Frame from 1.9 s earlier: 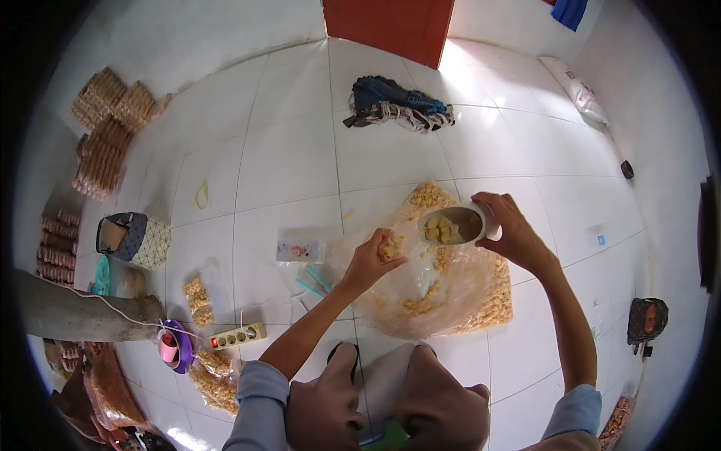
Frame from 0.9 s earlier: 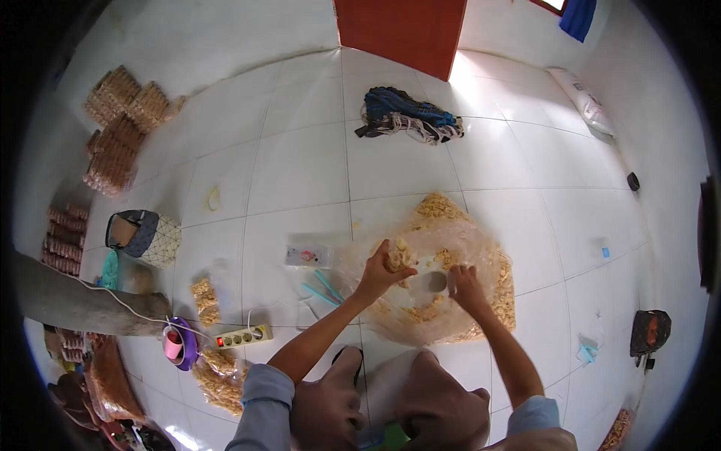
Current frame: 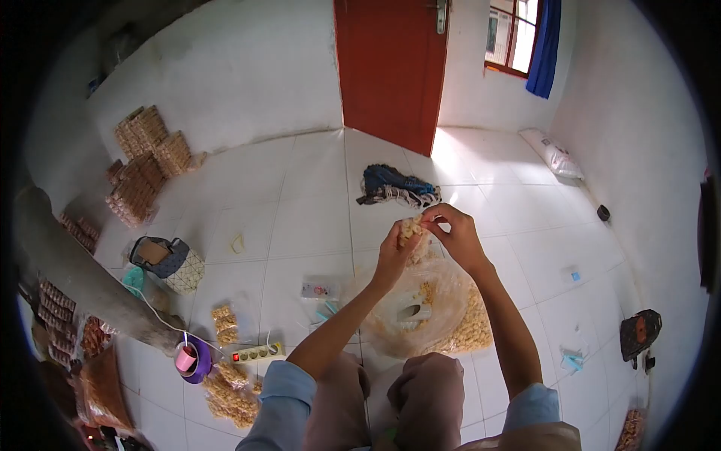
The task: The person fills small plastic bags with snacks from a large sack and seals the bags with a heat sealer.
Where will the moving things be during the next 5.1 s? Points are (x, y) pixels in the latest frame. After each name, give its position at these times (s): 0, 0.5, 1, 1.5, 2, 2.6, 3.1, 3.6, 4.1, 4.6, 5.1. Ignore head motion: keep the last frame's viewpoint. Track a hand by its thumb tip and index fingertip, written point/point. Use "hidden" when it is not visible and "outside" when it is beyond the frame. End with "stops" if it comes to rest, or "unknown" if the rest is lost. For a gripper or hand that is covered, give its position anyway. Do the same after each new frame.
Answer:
small clear bag of snacks: (413, 237) (406, 258) (397, 293) (395, 313) (333, 280) (302, 312) (309, 324) (300, 330) stops
light blue handheld heat sealer: (328, 311) (328, 311) (328, 311) (328, 311) (328, 311) (328, 311) (328, 311) (326, 313) (331, 308) (323, 316) (316, 320)
left hand: (420, 236)/(416, 226) (404, 241)/(406, 234) (396, 277)/(398, 280) (393, 296)/(395, 299) (322, 268)/(323, 270) (292, 301)/(293, 300) (313, 327)/(310, 324) (301, 329)/(298, 326) (300, 328)/(297, 325) (301, 328)/(300, 324) (306, 331)/(306, 328)
right hand: (426, 224)/(429, 218) (409, 234)/(413, 226) (400, 280)/(405, 275) (401, 296)/(401, 300) (342, 268)/(344, 266) (306, 296)/(308, 295) (313, 311)/(315, 310) (333, 324)/(339, 309) (337, 320)/(344, 309) (332, 325)/(334, 316) (328, 328)/(328, 320)

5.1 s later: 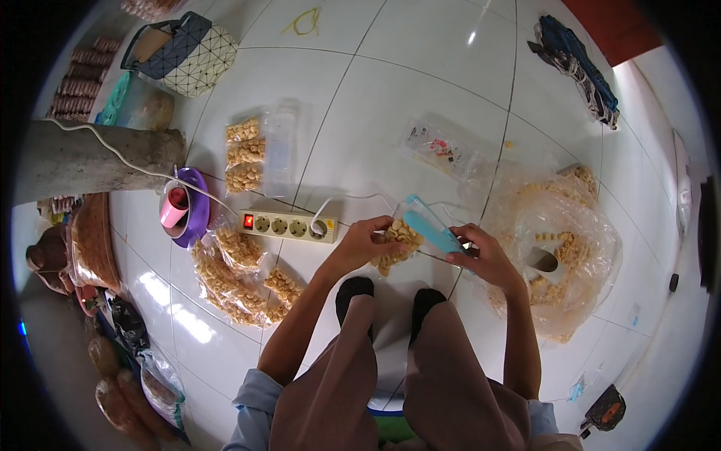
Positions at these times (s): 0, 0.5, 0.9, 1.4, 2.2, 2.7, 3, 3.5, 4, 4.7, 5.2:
small clear bag of snacks: (398, 241) (398, 241) (397, 241) (396, 240) (393, 236) (388, 231) (385, 226) (247, 261) (260, 289) (276, 293) (276, 293)
light blue handheld heat sealer: (430, 227) (429, 227) (428, 227) (427, 226) (453, 204) (423, 188) (428, 197) stops
left hand: (405, 247)/(401, 228) (406, 249)/(399, 230) (404, 248)/(398, 231) (404, 246)/(397, 230) (402, 239)/(394, 227) (391, 225)/(388, 217) (381, 221)/(383, 211) (246, 285)/(230, 275) (260, 306)/(240, 303) (424, 203)/(425, 193) (458, 173)/(458, 152)
right hand: (447, 259)/(449, 233) (443, 253)/(446, 236) (441, 251)/(445, 235) (441, 250)/(444, 231) (454, 230)/(463, 214) (428, 212)/(444, 190) (424, 209)/(444, 187) (248, 290)/(246, 260) (267, 297)/(261, 277) (518, 179)/(512, 168) (493, 185)/(497, 171)

